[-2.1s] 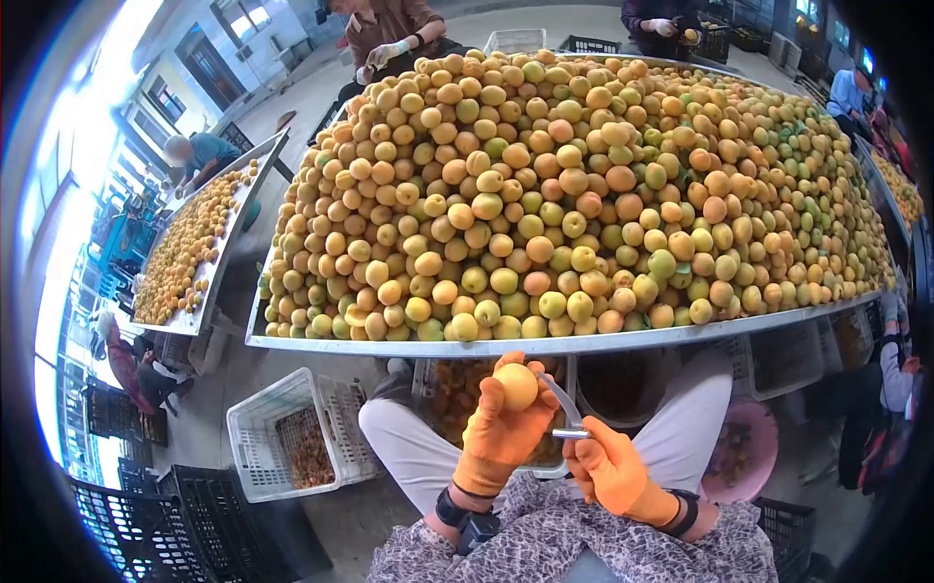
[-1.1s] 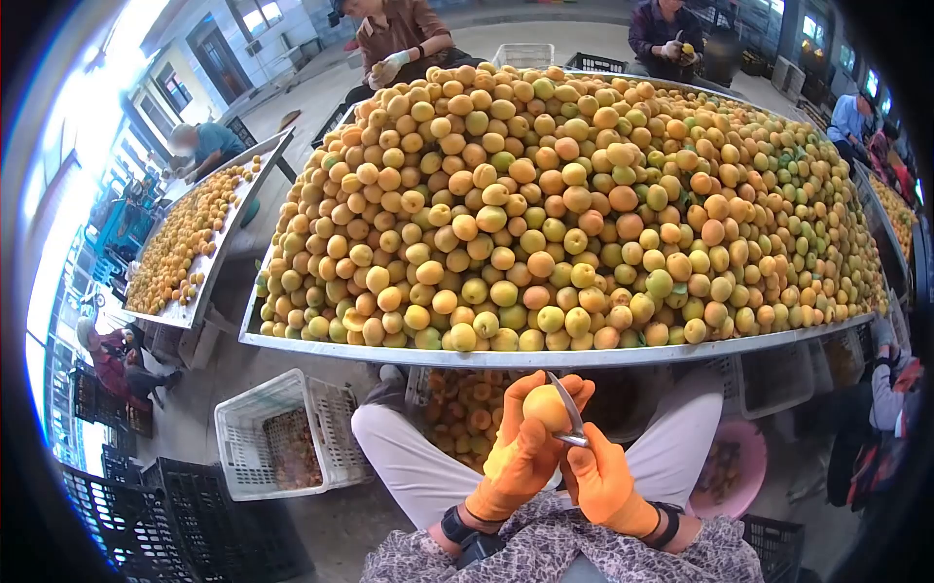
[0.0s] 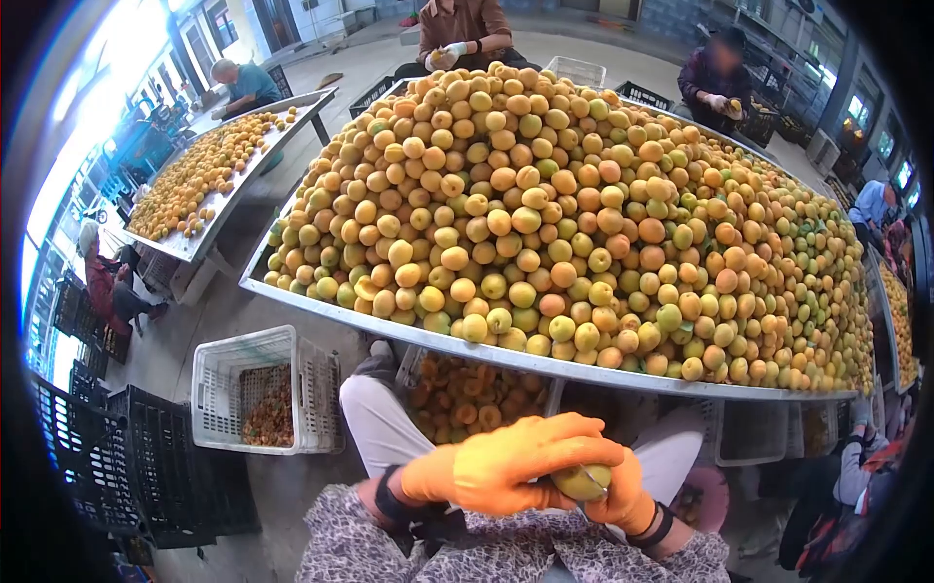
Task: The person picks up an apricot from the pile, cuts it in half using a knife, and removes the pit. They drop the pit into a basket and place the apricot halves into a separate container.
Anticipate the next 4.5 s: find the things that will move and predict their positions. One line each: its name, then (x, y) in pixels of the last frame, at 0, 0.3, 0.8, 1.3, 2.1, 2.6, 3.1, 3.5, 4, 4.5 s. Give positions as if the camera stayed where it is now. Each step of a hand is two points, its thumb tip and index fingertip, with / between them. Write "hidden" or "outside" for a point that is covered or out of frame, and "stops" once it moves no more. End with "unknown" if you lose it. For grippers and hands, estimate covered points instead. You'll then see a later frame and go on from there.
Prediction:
curved knife with red handle: (597, 482) (599, 487) (602, 496) (592, 482) (578, 441) (555, 447) (575, 411) (566, 427) (536, 453) (592, 430)
yellow apricot: (581, 478) (594, 479) (589, 480) (575, 471) (547, 437) (540, 441) (458, 418) (483, 437) (529, 428) (530, 431)
left hand: (561, 510)/(613, 450) (586, 521)/(639, 445) (599, 529)/(619, 454) (595, 525)/(604, 451) (540, 413)/(570, 402) (539, 410)/(557, 407) (422, 376)/(477, 395) (459, 393)/(510, 434) (507, 382)/(547, 421) (511, 387)/(542, 419)
right hand: (577, 483)/(562, 454) (559, 483)/(568, 438) (556, 485)/(560, 451) (546, 481)/(551, 463) (546, 466)/(555, 417) (527, 462)/(545, 415) (551, 435)/(553, 393) (516, 461)/(529, 422) (541, 455)/(539, 432) (576, 445)/(581, 425)

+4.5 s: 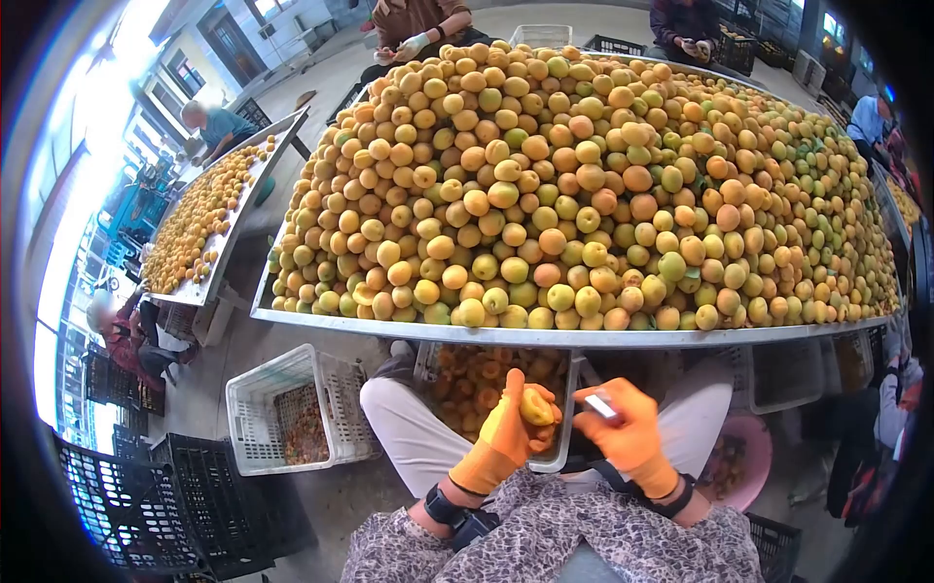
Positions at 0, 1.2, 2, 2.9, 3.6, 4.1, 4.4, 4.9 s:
curved knife with red handle: (597, 401) (677, 365) (649, 356) (571, 394) (553, 381) (563, 397) (554, 405) (561, 421)
yellow-green apricot: hidden hidden (512, 208) (535, 399) (527, 394) (504, 370) (526, 381) (531, 406)
left hand: (508, 368)/(547, 395) (459, 337)/(451, 321) (526, 216)/(510, 188) (545, 431)/(553, 366) (550, 416)/(538, 375) (468, 361)/(515, 338) (494, 384)/(542, 355) (506, 420)/(558, 372)
right hand: (582, 419)/(585, 397) (671, 382)/(671, 364) (632, 383)/(630, 378) (580, 426)/(569, 430) (549, 404)/(550, 396) (564, 426)/(562, 438) (559, 434)/(549, 438) (552, 448)/(549, 426)

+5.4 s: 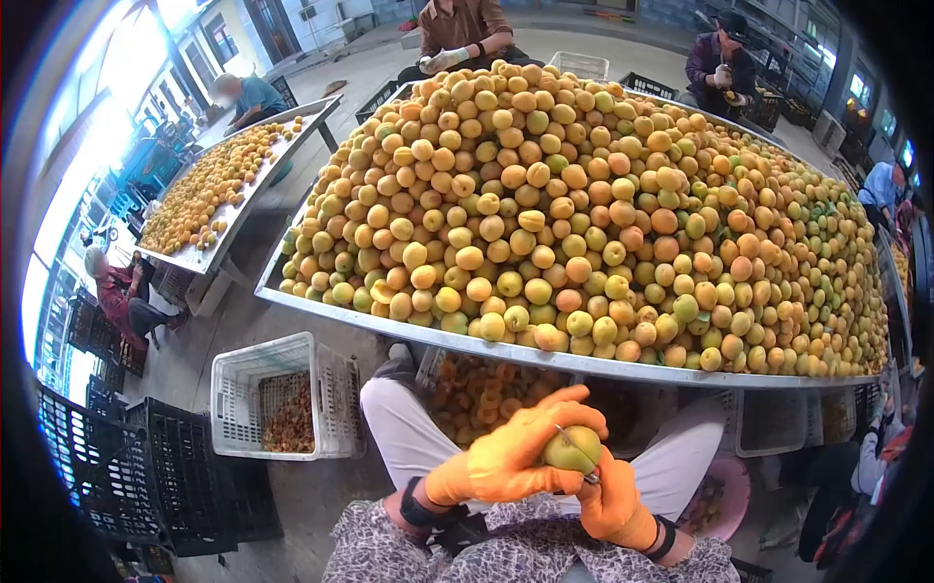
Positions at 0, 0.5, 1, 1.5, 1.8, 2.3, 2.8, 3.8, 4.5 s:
curved knife with red handle: (585, 463) (594, 476) (603, 472) (613, 468) (598, 462) (594, 461) (614, 414) (629, 364) (599, 406)
yellow-green apricot: (572, 450) (571, 459) (585, 457) (594, 458) (575, 443) (570, 447) (570, 424) (592, 401) (542, 428)
left hand: (580, 489)/(593, 419) (584, 509)/(600, 433) (597, 481)/(611, 430) (602, 506)/(628, 437) (586, 479)/(593, 417) (588, 479)/(588, 430) (571, 433)/(590, 383) (510, 383)/(551, 388) (493, 392)/(569, 409)
right hand: (572, 479)/(571, 448) (573, 493)/(572, 468) (578, 489)/(574, 460) (586, 477)/(579, 445) (583, 464)/(584, 452) (573, 469)/(584, 463) (574, 453)/(595, 389) (617, 394)/(583, 378) (546, 445)/(552, 421)

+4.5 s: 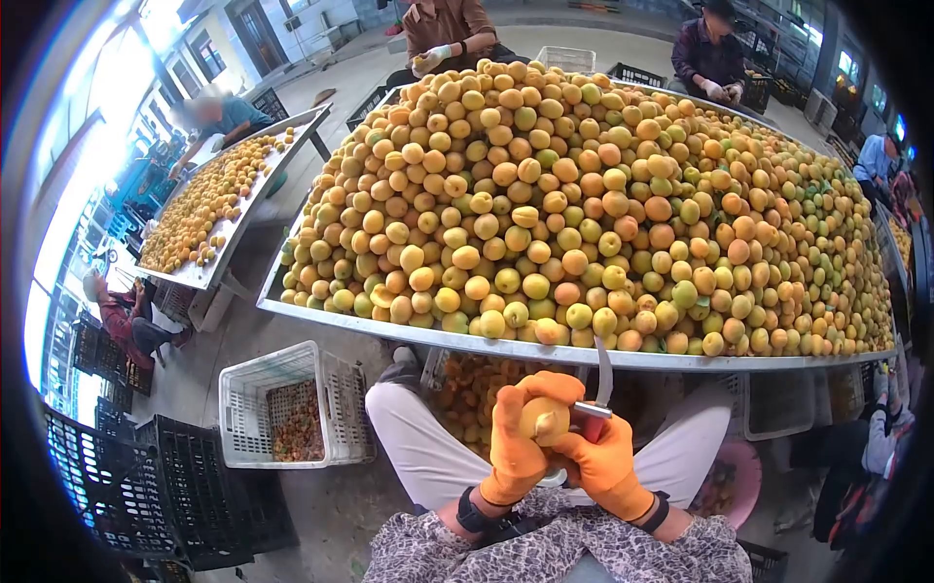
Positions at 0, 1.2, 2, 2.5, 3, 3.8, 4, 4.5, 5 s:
curved knife with red handle: (600, 396) (556, 447) (600, 429) (624, 418) (576, 443) (661, 394) (685, 409) (700, 407) (648, 361)
yellow-green apricot: (544, 421) (540, 433) (547, 444) (551, 449) (561, 434) hidden hidden hidden hidden
pale orange apricot: hidden hidden hidden hidden hidden hidden hidden (641, 223) (608, 355)
left hand: (492, 388)/(570, 401) (512, 376)/(550, 411) (564, 408)/(575, 423) (526, 393)/(562, 442) (537, 392)/(577, 420) (562, 310)/(566, 288) (649, 248)/(651, 223) (649, 233)/(638, 207) (599, 363)/(615, 330)
right hand: (549, 438)/(555, 414) (550, 454)/(544, 421) (537, 469)/(548, 464) (600, 424)/(605, 423) (562, 451)/(569, 437) (644, 412)/(649, 406) (669, 429)/(672, 422) (691, 414)/(696, 403) (662, 383)/(632, 396)

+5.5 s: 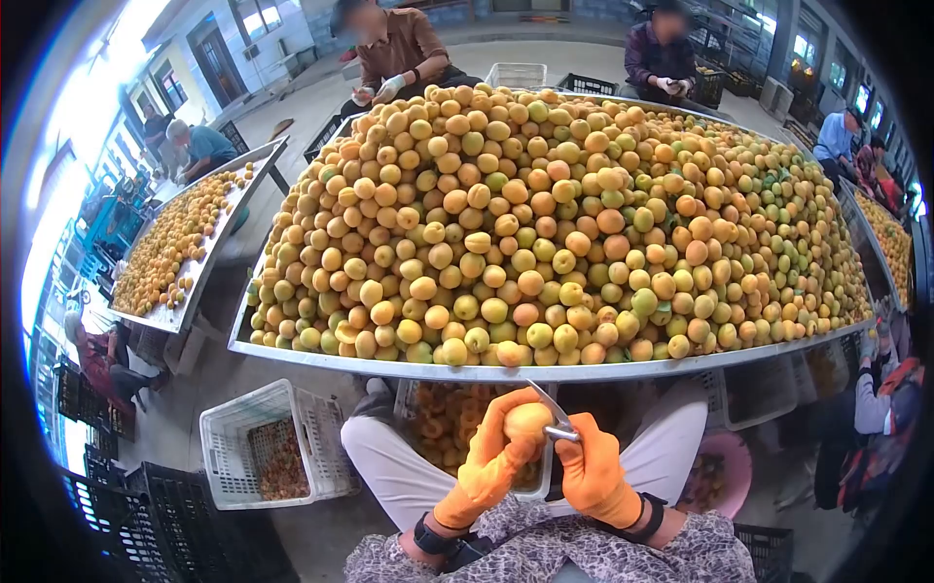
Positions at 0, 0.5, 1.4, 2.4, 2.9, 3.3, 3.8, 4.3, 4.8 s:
curved knife with red handle: (559, 418) (582, 393) (572, 451) (567, 461) (572, 464) (574, 461) (554, 432) (577, 424) (568, 417)
pale orange apricot: (527, 424) (491, 386) (550, 438) (545, 455) (548, 456) (551, 456) (523, 414) (558, 428) (557, 430)
left hand: (531, 439)/(532, 396) (508, 389)/(495, 366) (537, 456)/(574, 413) (559, 491)/(559, 431) (563, 480)/(557, 435) (573, 489)/(568, 435) (546, 438)/(539, 414) (544, 406)/(565, 402) (545, 402)/(554, 388)
right hand: (553, 440)/(559, 431) (582, 418)/(578, 421) (565, 475)/(566, 460) (557, 482)/(563, 465) (555, 479)/(554, 458) (559, 477)/(562, 461) (558, 454)/(566, 450) (565, 451)/(565, 400) (549, 446)/(556, 408)

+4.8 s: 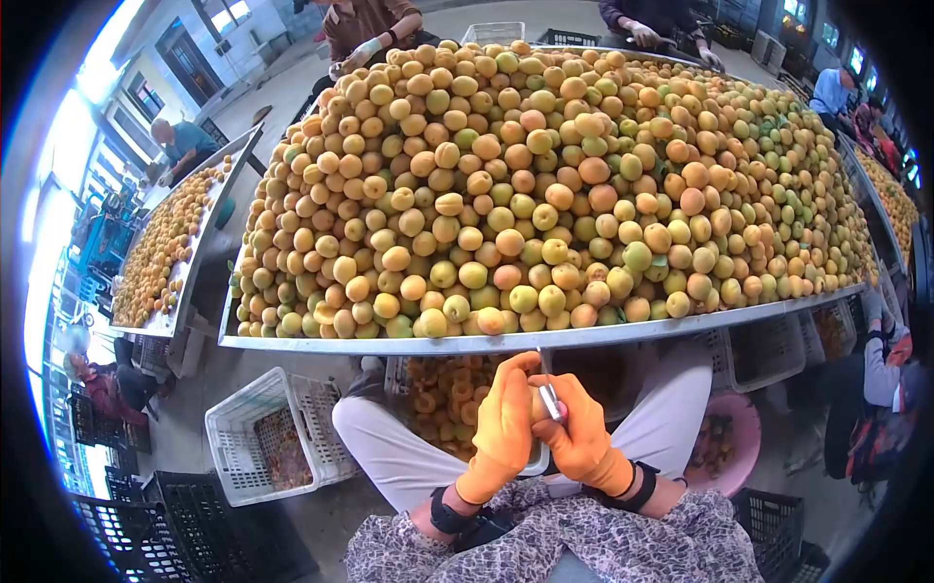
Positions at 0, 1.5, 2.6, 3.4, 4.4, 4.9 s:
curved knife with red handle: (550, 394) (561, 376) (652, 354) (706, 340) (658, 351) (569, 418)
pale orange apricot: (539, 408) (524, 438) (581, 376) hidden hidden hidden
orange apricot: hidden hidden hidden (599, 172) (526, 411) (507, 419)
left hand: (521, 378)/(535, 360) (536, 450)/(532, 415) (565, 387)/(569, 364) (610, 185)/(586, 156) (521, 430)/(537, 365) (537, 434)/(512, 376)
right hand: (529, 427)/(536, 383) (538, 423)/(519, 414) (635, 369)/(624, 350) (693, 346)/(686, 340) (644, 380)/(647, 378) (580, 449)/(562, 455)

